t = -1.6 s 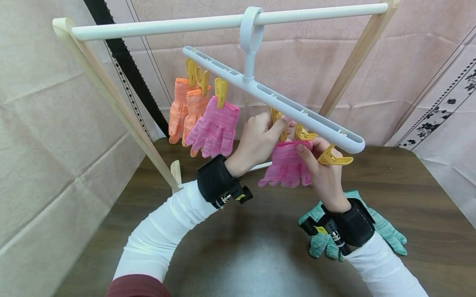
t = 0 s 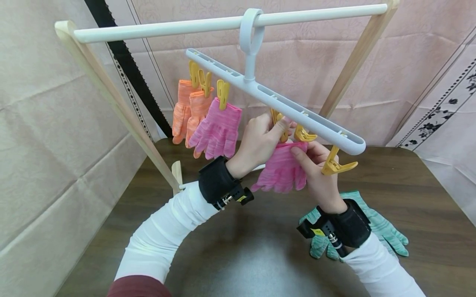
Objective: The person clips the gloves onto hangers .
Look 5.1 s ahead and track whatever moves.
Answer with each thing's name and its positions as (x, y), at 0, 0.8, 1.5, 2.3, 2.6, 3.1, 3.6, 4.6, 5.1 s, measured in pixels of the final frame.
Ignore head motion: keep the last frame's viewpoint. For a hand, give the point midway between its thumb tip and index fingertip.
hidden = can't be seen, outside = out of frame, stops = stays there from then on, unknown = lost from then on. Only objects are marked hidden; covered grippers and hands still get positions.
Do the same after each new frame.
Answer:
light blue hanger with yellow clips: (264, 96) (264, 97) (265, 98) (277, 89) stops
pink glove: (283, 168) (279, 170) (281, 167) (292, 157) (291, 155) (288, 151) (283, 149) (279, 146) (278, 147)
left hand: (289, 121) (290, 121) (291, 124) (293, 135) (288, 138) (286, 143) (280, 147) (273, 155) (271, 157)
right hand: (292, 148) (290, 142) (295, 134) (303, 149) (308, 157) (315, 175) (321, 191) (332, 203) (329, 208)

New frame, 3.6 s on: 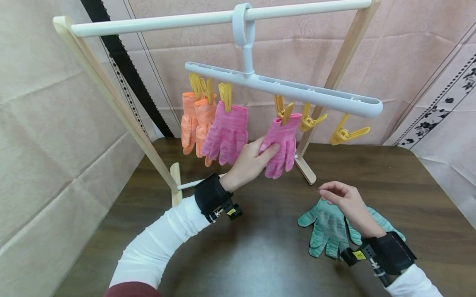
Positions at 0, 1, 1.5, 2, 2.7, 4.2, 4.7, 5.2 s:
light blue hanger with yellow clips: (273, 86) (272, 86) (271, 85) (271, 86) (276, 85) (267, 77) stops
pink glove: (281, 146) (276, 144) (275, 144) (274, 146) (277, 145) (280, 117) stops
left hand: (278, 146) (271, 153) (269, 155) (267, 159) (266, 170) (286, 193) (287, 178) (288, 159)
right hand: (319, 190) (330, 202) (327, 207) (333, 205) stops

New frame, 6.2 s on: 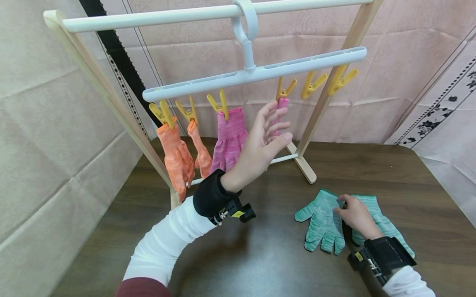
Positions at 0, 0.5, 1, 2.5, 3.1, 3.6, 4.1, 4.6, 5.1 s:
light blue hanger with yellow clips: (262, 73) (262, 73) (262, 73) (262, 73) (262, 73) (262, 73) (262, 73) (249, 74) (248, 73)
left hand: (281, 118) (288, 110) (292, 103) (296, 103) (303, 100) (302, 93) (304, 83) (299, 81) (295, 78)

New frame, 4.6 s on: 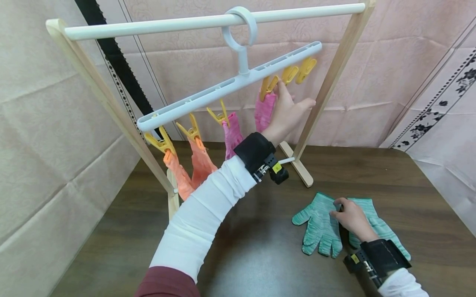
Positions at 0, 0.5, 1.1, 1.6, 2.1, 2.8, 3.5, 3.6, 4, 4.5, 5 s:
light blue hanger with yellow clips: (245, 80) (243, 79) (250, 78) (257, 79) (267, 80) (271, 82) (269, 85) (267, 86) (259, 88) (251, 88) (245, 87)
left hand: (294, 87) (290, 83) (299, 82) (311, 86) (327, 94) (336, 95) (341, 107) (339, 107) (326, 115) (312, 126) (307, 129)

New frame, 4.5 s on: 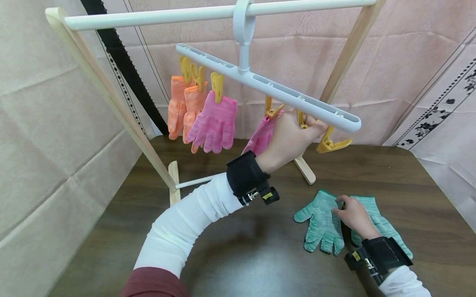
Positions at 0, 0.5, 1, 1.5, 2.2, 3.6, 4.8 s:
green glove: (324, 221) (324, 221) (323, 222) (320, 227) (315, 228) (309, 229) (303, 211)
left hand: (319, 123) (313, 126) (310, 128) (311, 128) (309, 129) (305, 124) (306, 120)
right hand: (333, 206) (334, 202) (334, 202) (332, 208) (333, 210) (316, 201) (307, 186)

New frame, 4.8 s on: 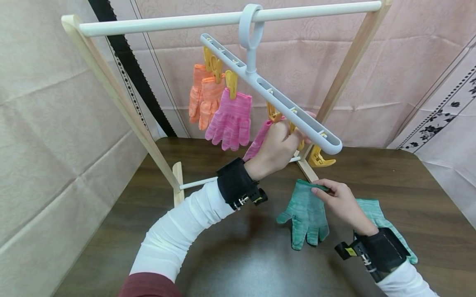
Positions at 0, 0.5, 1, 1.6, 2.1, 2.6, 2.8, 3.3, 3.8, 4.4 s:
green glove: (306, 212) (304, 202) (302, 197) (297, 190) (294, 186) (290, 181) stops
right hand: (310, 188) (311, 181) (309, 176) (308, 169) (305, 164) (305, 154) (303, 152) (298, 154) (300, 148) (299, 150)

